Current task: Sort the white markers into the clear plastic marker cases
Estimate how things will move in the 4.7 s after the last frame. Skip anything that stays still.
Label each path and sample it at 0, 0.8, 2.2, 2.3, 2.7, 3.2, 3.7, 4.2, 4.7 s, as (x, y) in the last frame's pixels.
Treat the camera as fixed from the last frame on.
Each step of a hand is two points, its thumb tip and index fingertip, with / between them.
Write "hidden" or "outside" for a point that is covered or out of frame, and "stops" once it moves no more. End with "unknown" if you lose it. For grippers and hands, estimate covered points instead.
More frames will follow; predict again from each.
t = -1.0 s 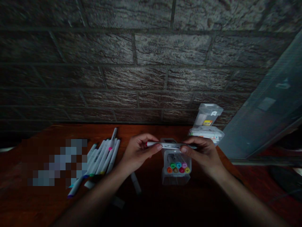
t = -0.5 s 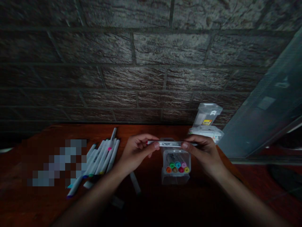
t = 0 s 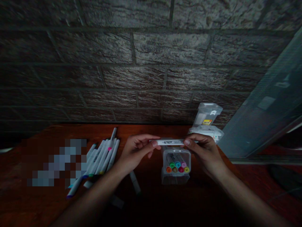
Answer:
white marker with red end and grey tip: (171, 143) (171, 139) (185, 134) (185, 133) (157, 110) (168, 118) (169, 123) stops
left hand: (158, 143)/(161, 139) (153, 139)/(158, 133) (191, 138)/(193, 127) (189, 137)/(192, 128) (157, 108)/(161, 94) (166, 121)/(176, 111) (167, 123)/(179, 112) (166, 125)/(175, 109) (167, 123)/(172, 112)
right hand: (182, 140)/(183, 144) (187, 135)/(186, 144) (181, 140)/(181, 135) (178, 139)/(178, 132) (155, 122)/(157, 120) (161, 121)/(161, 120) (164, 121)/(162, 116) (165, 121)/(160, 115) (165, 123)/(163, 117)

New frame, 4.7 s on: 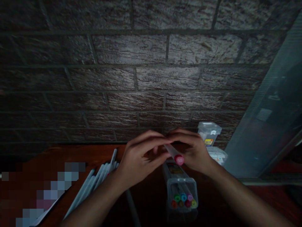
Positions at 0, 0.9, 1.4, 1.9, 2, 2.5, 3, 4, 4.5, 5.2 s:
white marker with red end and grey tip: (173, 153) (165, 144) (165, 141) (177, 159) (176, 159) (176, 160) (175, 160) (181, 140) (181, 139) (165, 134)
left hand: (168, 152)/(173, 142) (164, 147)/(167, 142) (161, 144)/(161, 138) (179, 162)/(180, 156) (178, 161)/(180, 155) (176, 162)/(180, 156) (175, 161)/(180, 158) (167, 151)/(170, 140) (165, 149)/(166, 136) (162, 139)/(161, 130)
right hand: (166, 151)/(164, 145) (168, 144)/(165, 140) (172, 146)/(170, 141) (164, 151)/(163, 150) (165, 150)/(164, 149) (166, 150)/(164, 147) (167, 148)/(164, 146) (167, 150)/(166, 146) (167, 149)/(166, 143) (165, 151)/(166, 151)

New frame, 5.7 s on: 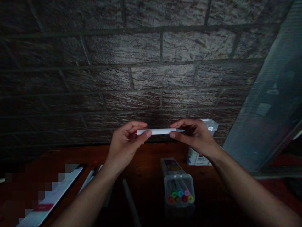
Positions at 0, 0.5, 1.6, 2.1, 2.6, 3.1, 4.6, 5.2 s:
white marker with red end and grey tip: (159, 132) (165, 143) (165, 145) (167, 146) (168, 147) (168, 148) (169, 148) (170, 151)
left hand: (152, 132)/(148, 127) (165, 152)/(167, 150) (167, 151)/(169, 150) (173, 157)/(172, 160) (175, 159)/(175, 160) (175, 160)/(173, 161) (174, 157)/(174, 158) (177, 160)/(174, 171)
right hand: (169, 136)/(169, 129) (167, 148)/(168, 137) (164, 151)/(164, 143) (167, 144)/(167, 137) (169, 135)/(169, 139) (170, 140)/(169, 138) (173, 142)/(170, 134) (173, 143)/(171, 137)

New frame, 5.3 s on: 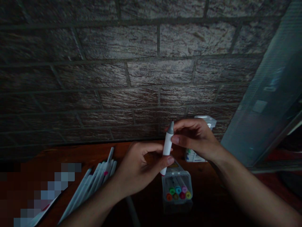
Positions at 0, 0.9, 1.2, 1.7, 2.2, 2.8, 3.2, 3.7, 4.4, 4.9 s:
left hand: (174, 158)/(171, 168) (174, 160)/(168, 171) (172, 158)/(167, 169) (168, 155)/(172, 154) (170, 154)/(167, 163) (171, 156)/(179, 151) (173, 158)/(175, 161) (171, 158)/(179, 155) stops
right hand: (170, 140)/(169, 134) (173, 135)/(175, 140) (174, 136)/(174, 140) (171, 135)/(174, 141) (170, 140)/(171, 136) (173, 135)/(173, 138) (174, 134)/(175, 142) (173, 138)/(179, 145) (173, 138)/(180, 148) (170, 139)/(179, 146)

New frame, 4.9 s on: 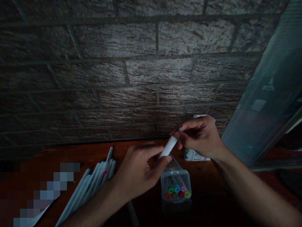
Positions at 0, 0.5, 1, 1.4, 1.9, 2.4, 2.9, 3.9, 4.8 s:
left hand: (169, 157)/(177, 154) (169, 155)/(176, 152) (169, 155)/(171, 162) (170, 156)/(178, 154) (171, 158)/(176, 159) (170, 159)/(169, 168) (170, 158)/(175, 159) (170, 159)/(172, 165) (170, 158)/(163, 171)
right hand: (169, 138)/(178, 146) (171, 133)/(169, 137) (170, 141)/(171, 136) (172, 137)/(171, 136) (172, 136)/(174, 141) (172, 138)/(179, 145) (173, 136)/(176, 144) (172, 137)/(175, 142) (171, 146)/(174, 141)

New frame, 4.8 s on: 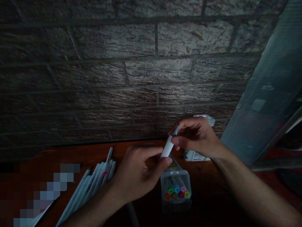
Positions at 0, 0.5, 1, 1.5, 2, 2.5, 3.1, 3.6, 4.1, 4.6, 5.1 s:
left hand: (170, 159)/(163, 171) (170, 158)/(163, 172) (172, 158)/(169, 169) (172, 157)/(175, 159) stops
right hand: (170, 147)/(173, 141) (171, 148)/(173, 141) (169, 149)/(169, 138) (169, 145)/(168, 137) (172, 133)/(165, 139) (172, 141)/(165, 133) (175, 131)/(165, 137) (173, 136)/(165, 135) (177, 131)/(169, 141) (176, 133)/(165, 137) (175, 136)/(166, 138)

